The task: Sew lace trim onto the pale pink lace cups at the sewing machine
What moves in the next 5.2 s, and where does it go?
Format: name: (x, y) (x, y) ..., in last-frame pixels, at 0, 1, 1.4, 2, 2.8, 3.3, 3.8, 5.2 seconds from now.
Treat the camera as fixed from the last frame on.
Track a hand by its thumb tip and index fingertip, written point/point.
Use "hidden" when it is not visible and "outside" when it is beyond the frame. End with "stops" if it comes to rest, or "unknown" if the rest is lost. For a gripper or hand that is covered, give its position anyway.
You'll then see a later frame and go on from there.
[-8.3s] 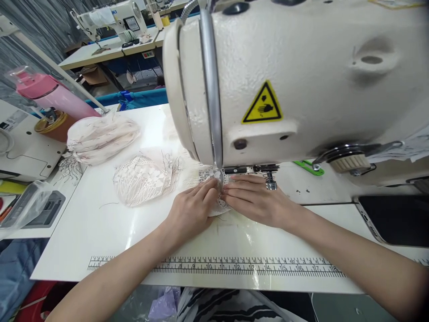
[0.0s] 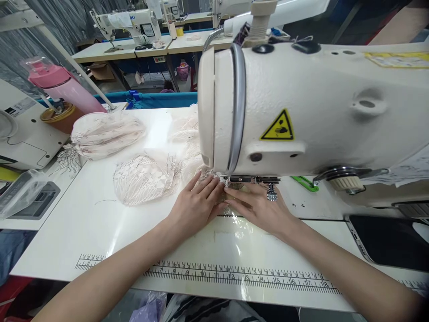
pale pink lace cup: (204, 174) (200, 171) (197, 166) (212, 172) (212, 172) hidden hidden hidden
pale pink lace cup: (143, 179) (143, 179) (143, 179) (149, 174) (239, 237) (223, 217) (218, 207) (219, 199)
left hand: (227, 201)/(225, 184) (226, 199)/(222, 178) (218, 179)/(213, 175) (156, 177)/(156, 170) (241, 239)/(245, 217) (224, 209)/(233, 192) (219, 199)/(228, 185) (190, 225)/(201, 216)
right hand: (230, 198)/(225, 190) (236, 188)/(232, 186) (241, 183)/(240, 186) (241, 184)/(238, 186) (250, 185)/(237, 184) (251, 191)/(237, 196) (245, 192)/(231, 192) (241, 204)/(229, 202)

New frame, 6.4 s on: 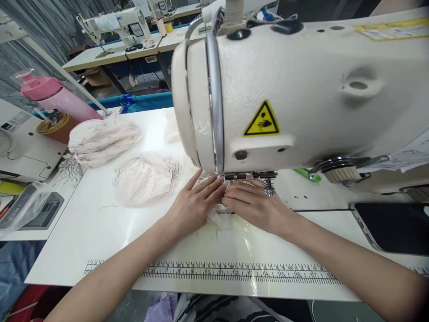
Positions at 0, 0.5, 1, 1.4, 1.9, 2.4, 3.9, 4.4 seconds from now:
left hand: (209, 199)/(227, 187) (207, 204)/(227, 185) (215, 201)/(228, 184) (206, 201)/(221, 189) (206, 201)/(219, 184) (215, 202)/(219, 181) (216, 196)/(224, 185) (209, 194)/(219, 184)
right hand: (234, 196)/(224, 202) (239, 191)/(228, 198) (241, 187)/(235, 195) (235, 194)/(223, 198) (233, 195)/(223, 198) (235, 193)/(227, 197) (238, 188)/(227, 186) (234, 193)/(223, 195)

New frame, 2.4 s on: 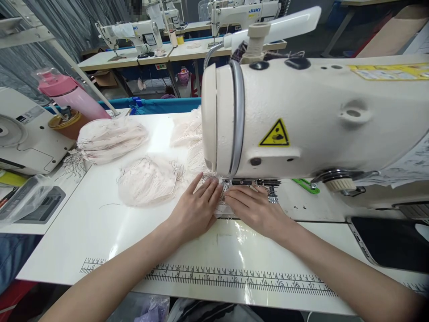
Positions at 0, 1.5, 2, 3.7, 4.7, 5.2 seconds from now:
green thread snips: (305, 185) (305, 185) (305, 185) (292, 190) (232, 193) (232, 192)
left hand: (217, 207)/(222, 187) (219, 201)/(227, 190) (213, 198)/(223, 189) (208, 189)/(216, 186) (213, 195)/(216, 184) (213, 194)/(216, 183)
right hand: (238, 199)/(229, 202) (241, 194)/(230, 192) (237, 199)/(225, 200) (303, 201)/(291, 182) (229, 198)/(233, 184) (230, 198)/(232, 186)

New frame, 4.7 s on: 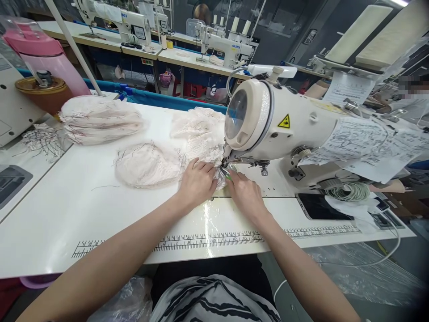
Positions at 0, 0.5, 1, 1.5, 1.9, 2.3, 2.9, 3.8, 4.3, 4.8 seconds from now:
pale pink lace cup: (213, 175) (214, 175) (216, 173) (224, 185) (222, 181) (225, 178) (220, 181) (220, 179) stops
green thread snips: (230, 177) (230, 177) (269, 174) (277, 178) stops
left hand: (216, 178)/(217, 171) (216, 177)/(217, 169) (225, 180)/(216, 180) (219, 199)/(222, 191) (225, 196)/(220, 195) (225, 187)/(228, 187) (221, 190)/(227, 175) (220, 189)/(227, 175) (222, 189)/(229, 175) (225, 189)/(231, 175)
right hand: (229, 180)/(229, 171) (230, 180)/(229, 172) (266, 173)/(267, 171) (242, 189)/(223, 179) (233, 191)/(228, 194) (237, 189)/(232, 191) (235, 188)/(228, 193) (236, 186)/(231, 192) (237, 182)/(233, 184) unknown

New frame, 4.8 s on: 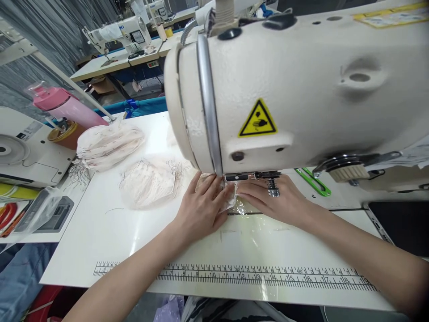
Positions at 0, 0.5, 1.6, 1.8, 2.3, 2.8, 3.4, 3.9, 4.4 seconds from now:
pale pink lace cup: (218, 191) (215, 186) (212, 181) (213, 180) (212, 178) (207, 178) stops
left hand: (226, 206)/(234, 185) (219, 198)/(225, 195) (219, 197)/(227, 182) (219, 196)/(227, 182) (219, 195)/(227, 182) stops

